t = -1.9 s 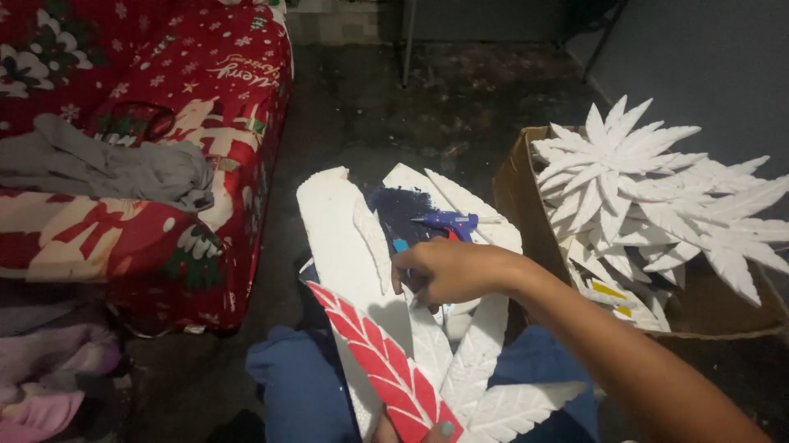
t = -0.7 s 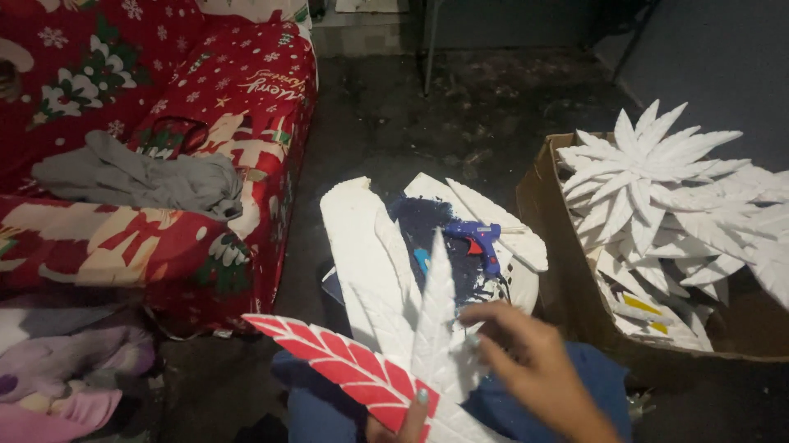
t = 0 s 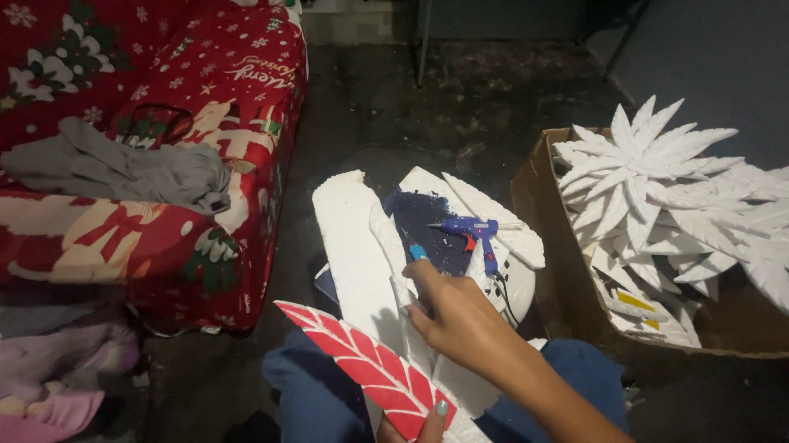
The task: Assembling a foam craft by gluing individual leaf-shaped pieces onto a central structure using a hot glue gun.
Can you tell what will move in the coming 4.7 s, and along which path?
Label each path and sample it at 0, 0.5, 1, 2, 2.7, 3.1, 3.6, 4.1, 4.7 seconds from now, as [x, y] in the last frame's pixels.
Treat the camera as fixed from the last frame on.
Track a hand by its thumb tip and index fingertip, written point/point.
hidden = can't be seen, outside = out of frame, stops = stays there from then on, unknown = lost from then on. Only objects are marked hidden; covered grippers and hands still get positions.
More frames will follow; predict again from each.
foam leaf assembly with one red leaf: [438, 401] [436, 406] [401, 371] [404, 328] [394, 360] [296, 358] [338, 270] [346, 264] [346, 263]
blue hot glue gun: [473, 231] [473, 231] [473, 231] [504, 221] [533, 293] [476, 313] [425, 318] [424, 317] [438, 315]
white carved foam leaf: [413, 326] [417, 334] [375, 288] stops
left hand: [439, 414]/[417, 390] [437, 416]/[424, 397] [388, 379]/[374, 372] [396, 330]/[381, 323] [381, 375]/[367, 354] [296, 373]/[296, 364] [319, 252]/[360, 252] [329, 251]/[365, 253] [328, 250]/[362, 254]
right hand: [413, 310]/[408, 276] [415, 310]/[413, 275] [524, 289]/[515, 273] [517, 251]/[531, 230] [530, 306]/[513, 318] [481, 328]/[476, 350] [426, 338]/[433, 352] [424, 338]/[442, 352] [438, 334]/[438, 340]

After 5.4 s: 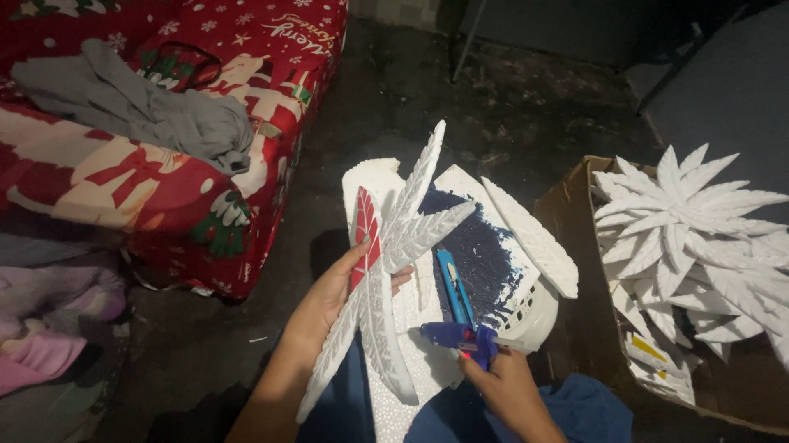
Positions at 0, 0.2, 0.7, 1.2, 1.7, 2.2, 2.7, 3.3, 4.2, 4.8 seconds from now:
foam leaf assembly with one red leaf: [378, 262] [380, 263] [381, 261] [381, 262] [379, 260] [377, 258] [380, 256] [361, 274] [347, 372] [427, 406]
blue hot glue gun: [464, 338] [466, 328] [461, 320] [441, 321] [454, 331] [463, 331] [510, 300] [518, 253] [550, 278] [550, 278]
white carved foam leaf: [406, 304] [406, 304] [406, 304] [406, 304] [406, 304] [406, 304] [406, 304] [406, 304] [433, 322] [455, 336]
left hand: [367, 246]/[394, 253] [367, 246]/[393, 252] [369, 246]/[394, 250] [370, 246]/[396, 250] [368, 245]/[394, 248] [366, 244]/[392, 248] [370, 246]/[395, 249] [335, 251]/[352, 252] [319, 371]/[320, 364] [415, 409]/[383, 357]
right hand: [464, 361]/[470, 377] [464, 351]/[475, 370] [458, 341]/[470, 362] [439, 341]/[451, 364] [457, 355]/[465, 373] [464, 354]/[473, 374] [503, 315]/[503, 326] [528, 262]/[518, 281] [405, 254]/[407, 251] [480, 306]/[479, 303]

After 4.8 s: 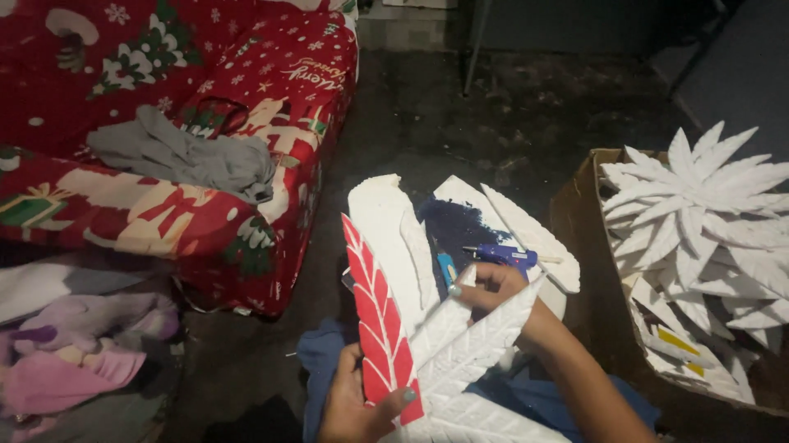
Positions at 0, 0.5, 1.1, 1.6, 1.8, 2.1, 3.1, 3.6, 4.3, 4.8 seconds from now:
foam leaf assembly with one red leaf: [419, 394] [425, 393] [427, 383] [433, 386] [433, 386] [432, 386] [406, 368] [399, 371] [307, 317] [277, 327]
white carved foam leaf: [440, 326] [446, 328] [431, 307] [431, 306] [431, 305] [429, 305] [364, 291] [335, 304] [217, 300] [206, 273]
curved white carved foam leaf: [418, 252] [418, 252] [418, 252] [418, 252] [418, 252] [418, 252] [418, 252] [418, 252] [418, 252] [377, 243]
left hand: [405, 396]/[379, 352] [413, 399]/[404, 376] [415, 389]/[401, 361] [421, 391]/[406, 359] [422, 392]/[406, 359] [421, 392]/[405, 357] [383, 359]/[369, 355] [371, 358]/[368, 361] [277, 330]/[278, 325] [250, 332]/[259, 316]
right hand: [458, 296]/[458, 293] [459, 300]/[458, 301] [525, 281]/[499, 279] [506, 308]/[499, 307] [508, 306]/[503, 308] [507, 309]/[506, 311] [601, 402]/[589, 385] [557, 425]/[541, 415] [473, 325]/[471, 315] [420, 280]/[429, 255]

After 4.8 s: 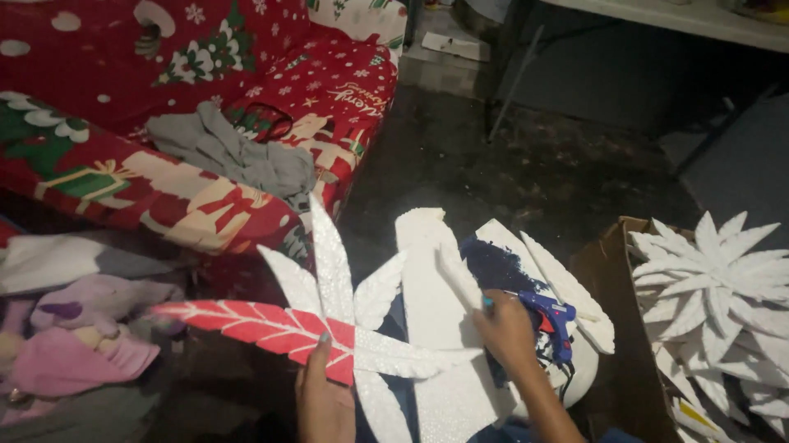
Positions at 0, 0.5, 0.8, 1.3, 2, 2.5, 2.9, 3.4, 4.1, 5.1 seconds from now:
foam leaf assembly with one red leaf: [348, 345] [374, 356] [392, 357] [429, 370] [433, 377] [414, 368] [411, 371] [429, 373] [541, 355] [536, 354]
blue hot glue gun: [551, 314] [551, 314] [551, 314] [551, 314] [551, 314] [551, 314] [551, 314] [551, 314] [551, 314] [613, 326]
white carved foam leaf: [291, 279] [324, 280] [334, 286] [354, 305] [366, 311] [352, 310] [353, 311] [390, 300] [480, 301] [473, 294]
curved white carved foam leaf: [460, 278] [451, 341] [457, 340] [496, 337] [516, 353] [498, 340] [501, 342] [593, 331] [605, 374] [466, 346]
left hand: [323, 346]/[328, 330] [358, 351]/[359, 334] [372, 355]/[371, 335] [395, 367]/[389, 346] [407, 383]/[397, 362] [391, 375]/[376, 358] [384, 380]/[389, 378] [392, 384]/[395, 363] [518, 390]/[505, 364] [468, 395]/[462, 377]
right hand: [478, 319]/[486, 295] [487, 355]/[472, 333] [513, 331]/[497, 319] [566, 429]/[555, 415] [522, 370]/[511, 356] [505, 351]/[496, 350] [508, 354]/[500, 350] [611, 349]/[603, 346] [625, 363]/[613, 357] [637, 376]/[655, 359]

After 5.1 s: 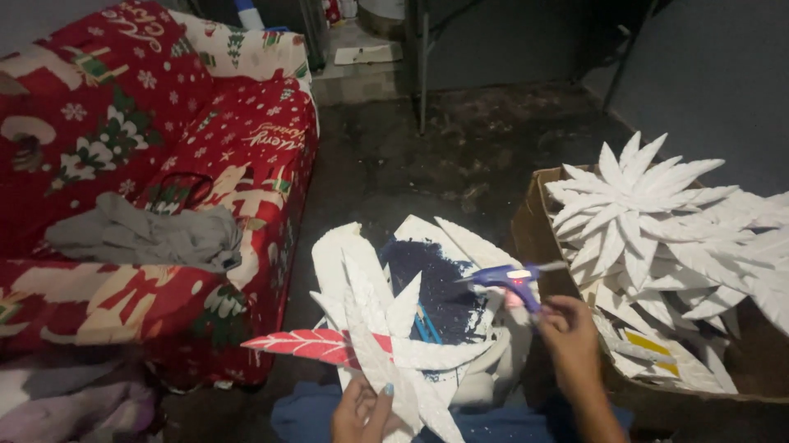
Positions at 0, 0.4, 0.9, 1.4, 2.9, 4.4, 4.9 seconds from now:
foam leaf assembly with one red leaf: [388, 352] [388, 352] [388, 352] [388, 352] [388, 352] [401, 388] [407, 399]
blue hot glue gun: [510, 282] [517, 396] [509, 394] [512, 403] [453, 271] [459, 276] [459, 276]
white carved foam leaf: [330, 308] [330, 308] [330, 308] [330, 308] hidden [361, 303] [362, 322]
curved white carved foam leaf: [372, 351] [383, 348] [393, 349] [389, 348] [385, 368] [535, 399] [510, 417]
left hand: [388, 398]/[382, 381] [398, 378]/[389, 373] [412, 384]/[400, 378] [409, 381]/[397, 378] [385, 402]/[370, 370] [377, 400]/[381, 384] [394, 407]/[396, 398]
right hand: [538, 323]/[552, 301] [514, 412]/[505, 397] [503, 414]/[503, 422] [507, 429]/[510, 425] [478, 296]/[481, 274] [577, 422]/[575, 413] [540, 435]/[542, 430]

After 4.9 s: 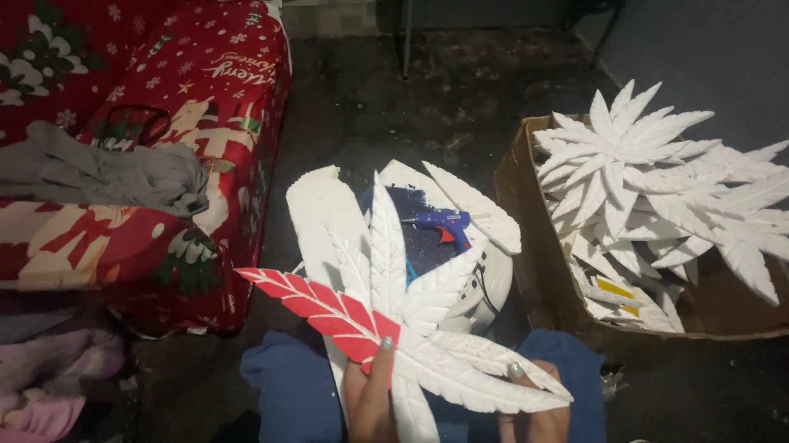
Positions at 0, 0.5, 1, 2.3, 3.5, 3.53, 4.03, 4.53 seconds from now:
foam leaf assembly with one red leaf: [398, 338] [395, 341] [388, 345] [403, 366] [404, 379] [404, 378] [403, 368] [404, 360]
white carved foam leaf: [351, 265] [338, 261] [312, 270] [312, 311] [300, 337] [299, 337] [319, 325] [331, 313]
curved white carved foam leaf: [493, 357] [489, 354] [474, 335] [492, 324] [483, 325] [483, 324] [484, 326] [488, 331]
left hand: [382, 347]/[384, 339] [386, 350]/[383, 329] [382, 354]/[363, 327] [402, 367]/[395, 360] [411, 381]/[399, 372] [408, 380]/[394, 369] [402, 379]/[397, 364] [384, 379]/[378, 360]
right hand: [520, 373]/[522, 368] [520, 375]/[521, 371] [498, 407]/[497, 375] [490, 383]/[479, 340] [472, 377]/[464, 354] [472, 376]/[464, 355] [474, 373]/[470, 351] [477, 372]/[473, 352]

